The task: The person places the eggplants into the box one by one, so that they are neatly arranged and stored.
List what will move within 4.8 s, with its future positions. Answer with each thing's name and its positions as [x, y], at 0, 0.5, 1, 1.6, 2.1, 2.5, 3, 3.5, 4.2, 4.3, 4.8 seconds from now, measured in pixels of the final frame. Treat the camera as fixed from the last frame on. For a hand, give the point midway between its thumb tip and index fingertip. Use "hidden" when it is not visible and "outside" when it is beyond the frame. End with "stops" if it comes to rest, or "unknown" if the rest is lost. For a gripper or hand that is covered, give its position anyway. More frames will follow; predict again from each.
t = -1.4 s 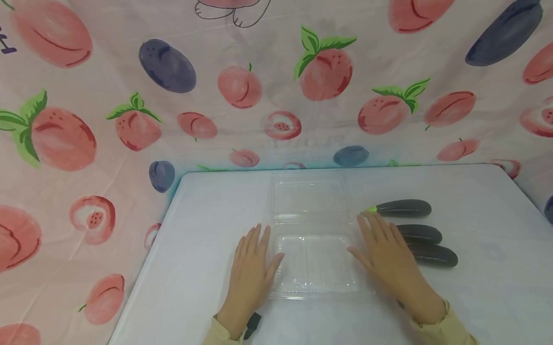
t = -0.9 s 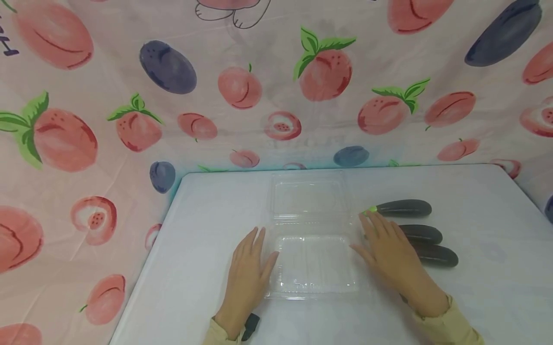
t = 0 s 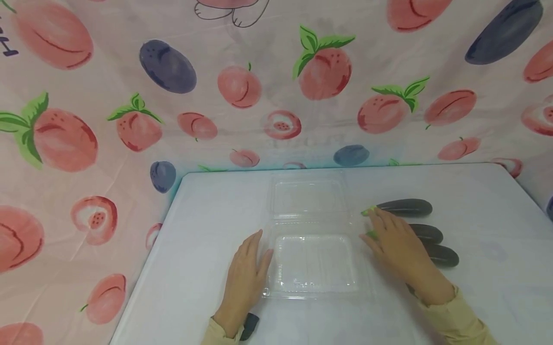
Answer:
right hand: [367, 222] [371, 223] [376, 225] [381, 227] [381, 232] [382, 234] [383, 233] [384, 232] [385, 225] stops

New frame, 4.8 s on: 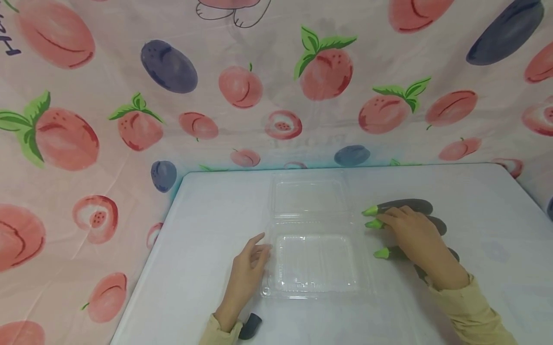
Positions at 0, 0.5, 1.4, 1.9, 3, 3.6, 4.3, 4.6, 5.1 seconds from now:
dark purple eggplant with green stem: [409, 224] [407, 222] [391, 212] [377, 212] [349, 220] [335, 221] [322, 227] [319, 230] [317, 234]
right hand: [384, 222] [382, 221] [370, 213] [357, 214] [330, 223] [315, 228] [302, 233] [299, 236] [299, 238]

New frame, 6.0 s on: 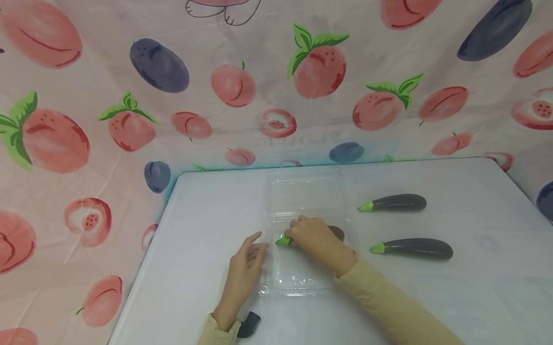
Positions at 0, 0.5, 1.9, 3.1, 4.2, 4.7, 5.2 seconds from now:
right hand: [292, 239] [293, 241] [292, 242] [306, 238] [328, 233] [341, 233] [353, 230]

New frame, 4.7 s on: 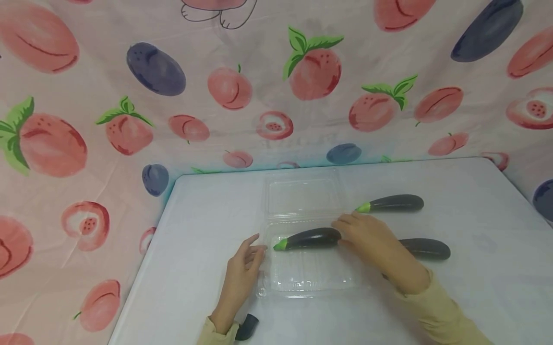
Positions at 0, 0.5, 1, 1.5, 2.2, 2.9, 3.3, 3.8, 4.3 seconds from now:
right hand: [338, 234] [350, 231] [363, 234] [373, 238] [380, 247] [383, 249] [382, 248] [381, 245] [380, 237]

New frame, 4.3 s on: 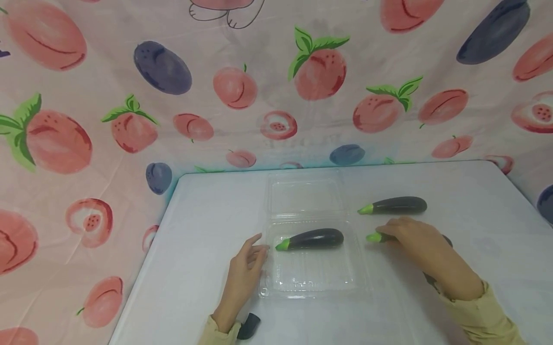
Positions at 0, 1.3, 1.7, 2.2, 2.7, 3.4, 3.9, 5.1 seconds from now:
dark purple eggplant with green stem: [411, 239] [395, 232] [388, 232] [377, 234] [368, 235] [354, 237] [346, 239] [326, 246]
right hand: [383, 238] [366, 235] [359, 235] [352, 236] [344, 238] [331, 242] [322, 245] [302, 252]

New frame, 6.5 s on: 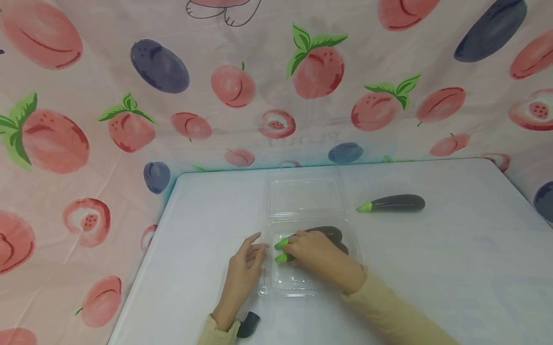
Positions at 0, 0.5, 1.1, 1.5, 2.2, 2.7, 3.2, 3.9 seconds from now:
right hand: [291, 260] [291, 261] [291, 263] [291, 263] [296, 258] [305, 254] [316, 246] [333, 228]

